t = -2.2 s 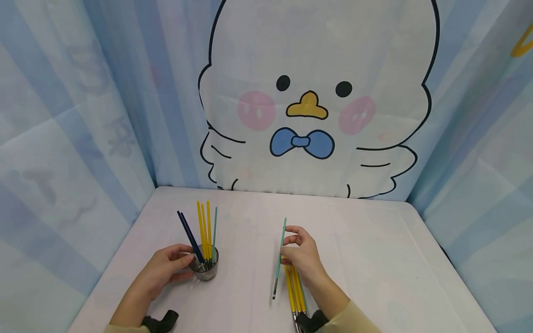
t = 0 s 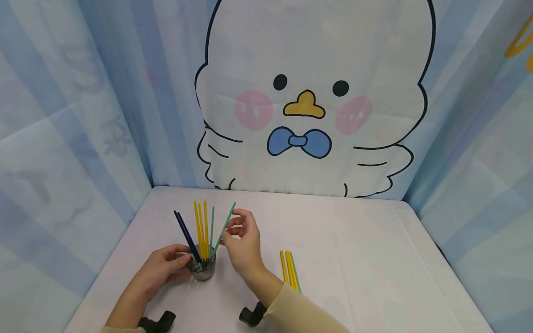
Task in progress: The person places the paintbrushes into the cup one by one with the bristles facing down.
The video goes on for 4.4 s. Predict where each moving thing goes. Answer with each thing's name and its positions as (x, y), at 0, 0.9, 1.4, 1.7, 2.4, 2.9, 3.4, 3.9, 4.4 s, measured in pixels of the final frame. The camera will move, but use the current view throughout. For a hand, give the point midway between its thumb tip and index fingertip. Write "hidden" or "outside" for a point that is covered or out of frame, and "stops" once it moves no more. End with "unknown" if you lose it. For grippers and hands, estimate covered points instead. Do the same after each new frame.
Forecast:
right hand: (228, 221) (222, 226) (230, 231) (237, 231) (258, 237) (272, 240) (283, 245) (295, 252) (302, 263)

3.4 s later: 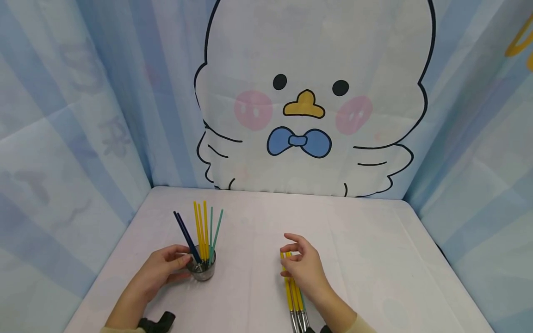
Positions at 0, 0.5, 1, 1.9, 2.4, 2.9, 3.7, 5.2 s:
thin teal paintbrush: (302, 300) (302, 300) (302, 300) (302, 300) (302, 300) (303, 289) (306, 294) (263, 253)
right hand: (283, 245) (295, 252) (302, 263) (300, 270) (300, 271) (302, 269) (299, 272) (268, 235)

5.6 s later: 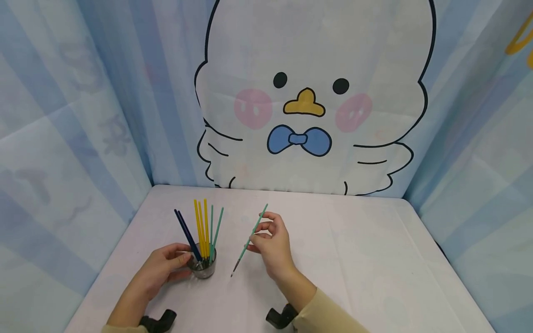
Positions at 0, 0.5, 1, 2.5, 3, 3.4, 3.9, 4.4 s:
thin teal paintbrush: (249, 240) (233, 235) (224, 234) (218, 240) stops
right hand: (256, 225) (243, 219) (232, 222) (226, 231) (236, 233) (245, 235) (258, 242) (272, 245)

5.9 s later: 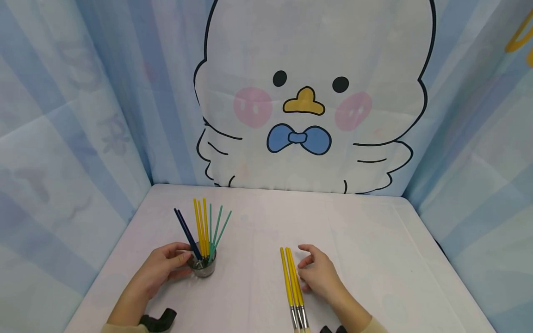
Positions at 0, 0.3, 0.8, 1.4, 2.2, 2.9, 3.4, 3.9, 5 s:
yellow paintbrush: (297, 290) (297, 290) (297, 290) (297, 290) (302, 289) (288, 278) (270, 269) (251, 256) (228, 233)
right hand: (301, 258) (300, 262) (298, 267) (296, 268) (298, 268) (286, 256) (275, 245) (261, 234) (241, 220)

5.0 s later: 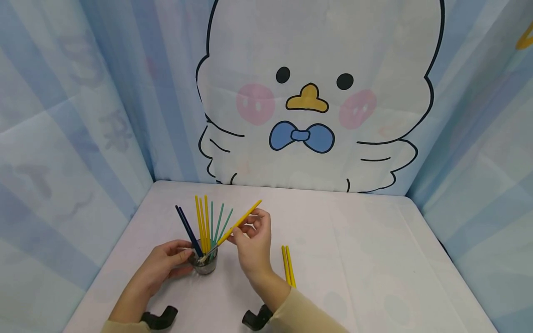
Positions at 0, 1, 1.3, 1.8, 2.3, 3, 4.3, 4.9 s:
yellow paintbrush: (230, 231) (220, 235) stops
right hand: (243, 218) (226, 225) (227, 231) (239, 232) (250, 232) (267, 236) (290, 247) (295, 255)

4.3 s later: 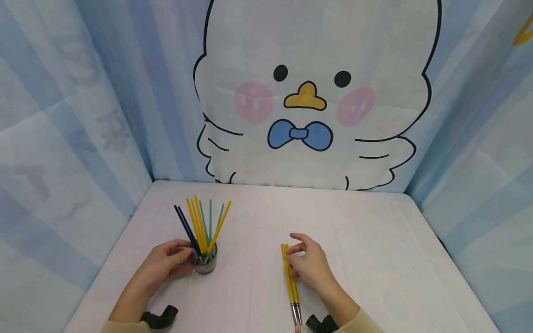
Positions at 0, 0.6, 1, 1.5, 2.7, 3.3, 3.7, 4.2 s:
yellow paintbrush: (295, 289) (295, 289) (295, 289) (295, 289) (297, 286) (299, 284) (291, 276) (280, 268)
right hand: (289, 245) (294, 253) (292, 256) (290, 257) (293, 255) (292, 255) (288, 248) (281, 238)

